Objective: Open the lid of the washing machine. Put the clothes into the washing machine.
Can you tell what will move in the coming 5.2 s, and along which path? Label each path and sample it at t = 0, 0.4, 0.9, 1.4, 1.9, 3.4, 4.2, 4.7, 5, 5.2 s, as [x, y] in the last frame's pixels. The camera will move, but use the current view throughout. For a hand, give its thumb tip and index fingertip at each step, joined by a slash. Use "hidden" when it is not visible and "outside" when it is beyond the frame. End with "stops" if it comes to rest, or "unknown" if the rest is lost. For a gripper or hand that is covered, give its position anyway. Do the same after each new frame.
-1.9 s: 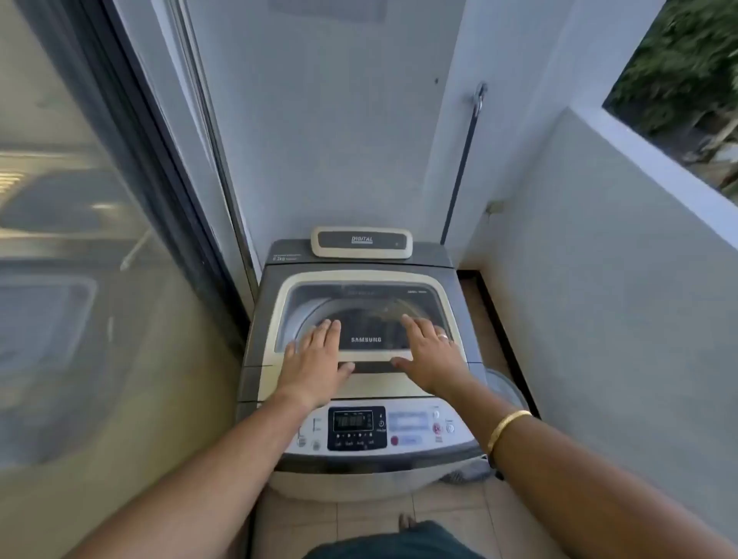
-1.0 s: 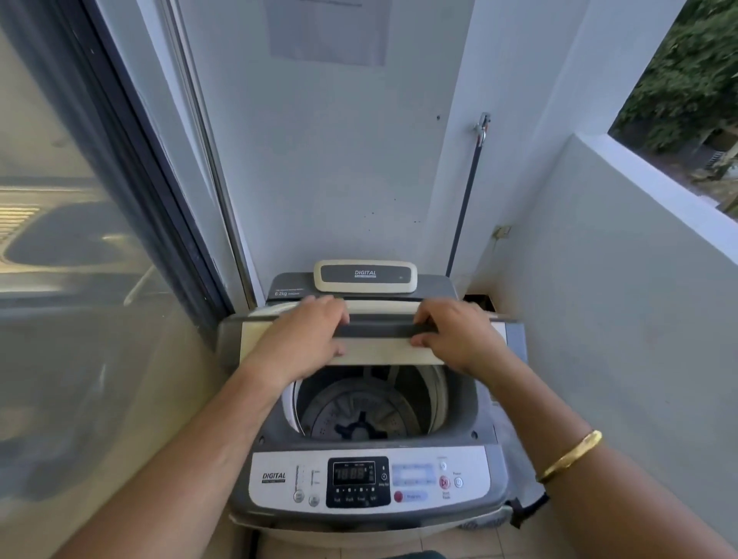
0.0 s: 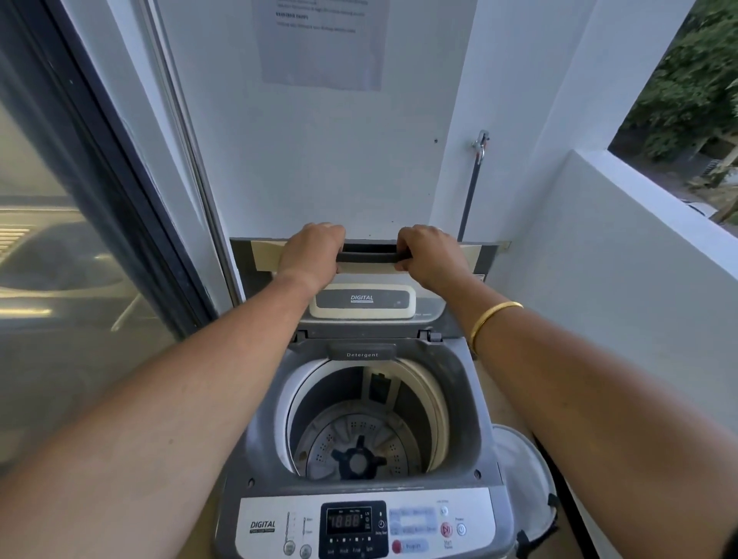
washing machine lid: [363, 286] [341, 289] [361, 286] stops
beige garment: hidden hidden [481, 485] [481, 485] [474, 471] [549, 410] [457, 398] [392, 401] [382, 410] [378, 405]
left hand: [337, 265]/[335, 253] [423, 275]/[418, 261] [565, 384]/[561, 378] [520, 437]/[516, 437] [494, 505]/[490, 501] [552, 407]/[551, 404] [454, 358]/[446, 333] [389, 365]/[386, 363] [396, 443]/[385, 361] [374, 399]/[375, 379]
right hand: [402, 262]/[402, 251] [474, 273]/[475, 274] [588, 379]/[587, 380] [565, 435]/[564, 438] [486, 485]/[489, 490] [550, 422]/[537, 381] [450, 372]/[438, 356] [391, 400]/[393, 347] [385, 398]/[377, 384] [382, 399]/[369, 380]

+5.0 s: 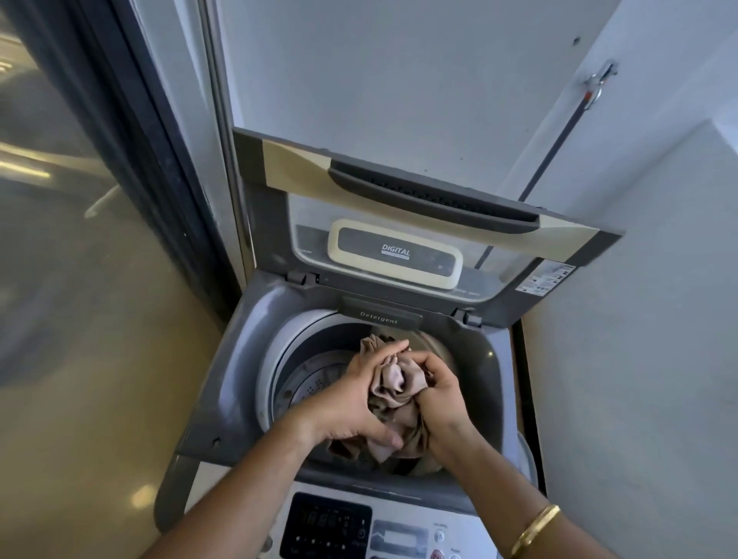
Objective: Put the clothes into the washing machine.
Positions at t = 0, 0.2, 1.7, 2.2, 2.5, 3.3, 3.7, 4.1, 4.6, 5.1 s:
beige garment: [392, 398] [387, 388] hidden [358, 414] stops
beige garment: [470, 488] [470, 488] [470, 488] [470, 488] [470, 488] [470, 488] [462, 472] [476, 467] [554, 467] [695, 446]
left hand: [403, 450]/[412, 343] [386, 383]/[393, 360] [363, 389]/[350, 368] [413, 367]/[414, 372] [570, 371]/[569, 377] [492, 459]/[495, 463] [460, 490]/[442, 464] [478, 472]/[473, 483] [538, 442]/[554, 452] [657, 463]/[681, 413]

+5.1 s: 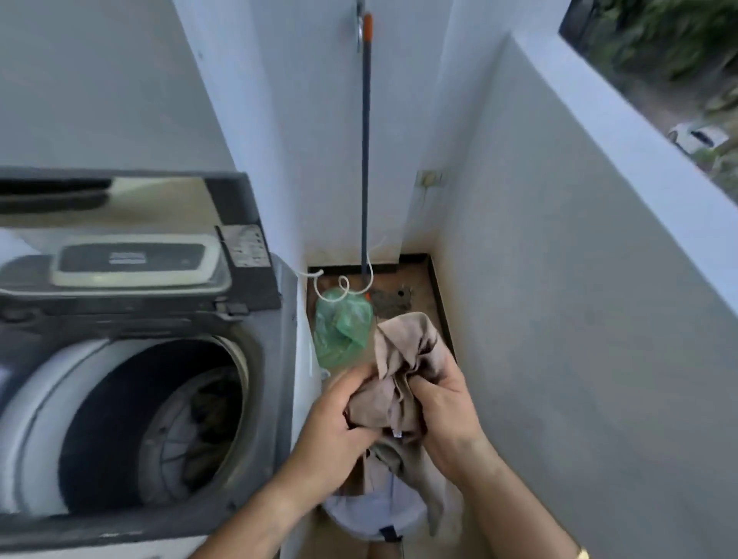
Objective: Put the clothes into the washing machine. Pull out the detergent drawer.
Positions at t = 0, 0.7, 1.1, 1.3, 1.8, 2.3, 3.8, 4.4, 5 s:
beige garment: [398, 392] [60, 386] outside outside outside [18, 384] hidden hidden hidden
grey detergent drawer: [110, 326] [110, 326] [110, 326] [110, 326] [110, 326] [110, 326] [110, 326] [133, 331] [133, 334]
left hand: [389, 419]/[390, 358] [41, 482]/outside [7, 402]/outside outside outside [36, 379]/[55, 349] [133, 410]/[130, 400] [107, 321]/[142, 324] [102, 328]/[134, 327]
right hand: [402, 383]/[393, 344] [128, 345]/[65, 335] outside outside [25, 374]/[30, 307] [28, 359]/[26, 316] [171, 400]/[178, 375] [176, 317]/[166, 338] [177, 322]/[179, 339]

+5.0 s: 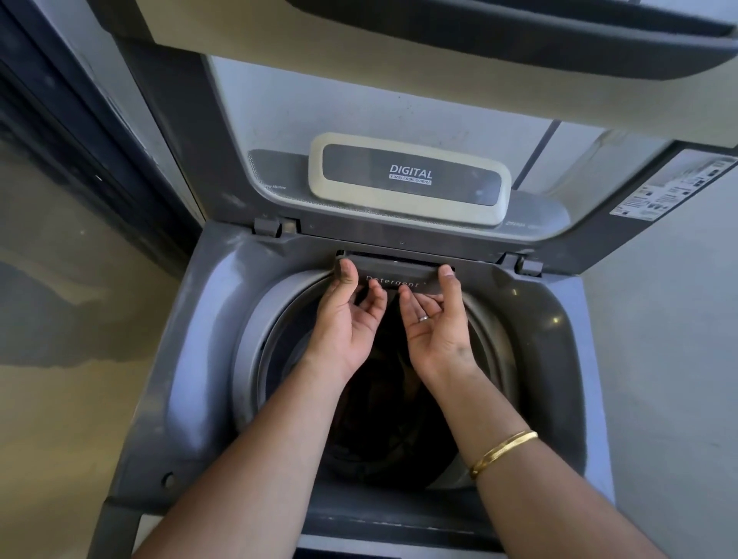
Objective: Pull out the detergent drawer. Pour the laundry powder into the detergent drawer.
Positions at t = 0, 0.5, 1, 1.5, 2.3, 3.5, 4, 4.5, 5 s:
grey detergent drawer: [394, 274] [390, 285] [388, 285] [380, 284] stops
left hand: [353, 259]/[363, 262] [342, 274]/[364, 288] [339, 285]/[343, 296] [387, 261]/[379, 282] unknown
right hand: [441, 267]/[431, 288] [434, 301]/[421, 310] [433, 303]/[423, 312] [532, 299]/[517, 297] unknown

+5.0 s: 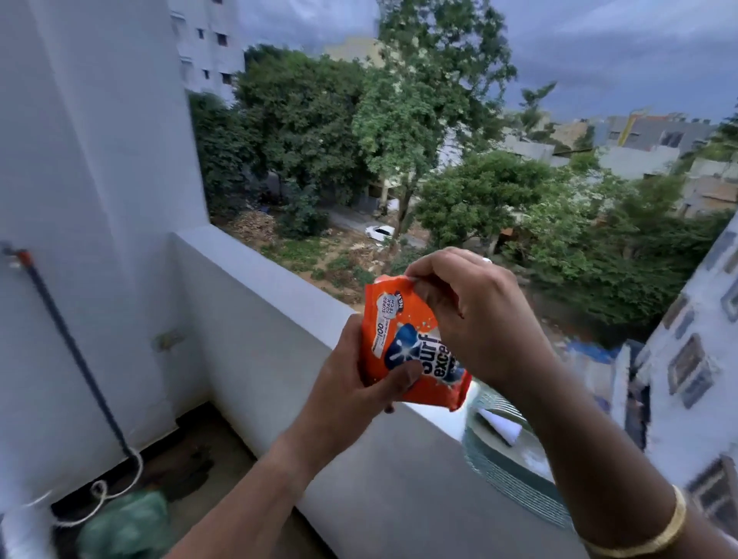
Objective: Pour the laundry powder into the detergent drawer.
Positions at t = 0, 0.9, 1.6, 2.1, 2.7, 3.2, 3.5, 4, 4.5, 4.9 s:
orange laundry powder packet: [415, 343] outside outside outside outside outside outside outside outside outside
left hand: [415, 365]/[392, 325] outside outside outside outside outside outside outside outside outside
right hand: [421, 283]/[413, 275] outside outside outside outside outside outside outside outside outside

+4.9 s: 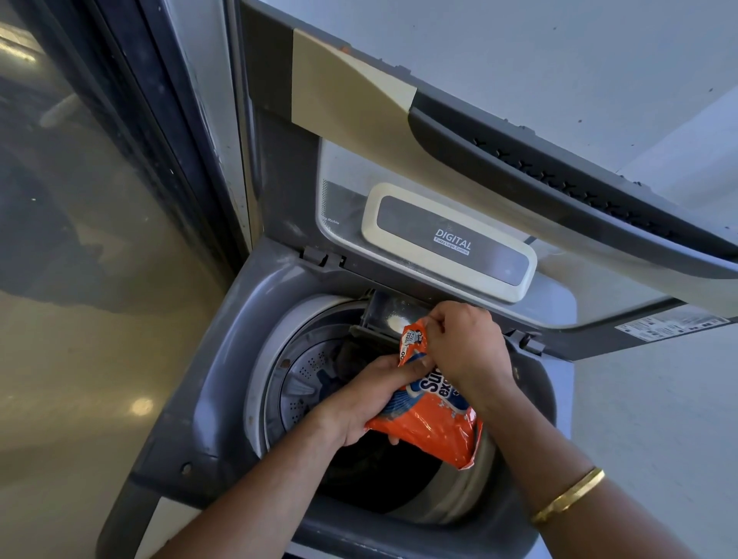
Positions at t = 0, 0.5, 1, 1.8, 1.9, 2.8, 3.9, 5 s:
orange laundry powder packet: [429, 400] [431, 399] [427, 399] [620, 420] [724, 459] hidden hidden hidden
left hand: [432, 357]/[436, 374] [437, 359]/[439, 374] [433, 357]/[435, 374] [635, 432]/[620, 362] outside/[711, 389] unknown
right hand: [432, 312]/[434, 325] [437, 315]/[435, 330] [438, 314]/[434, 327] [685, 389]/[688, 395] outside unknown

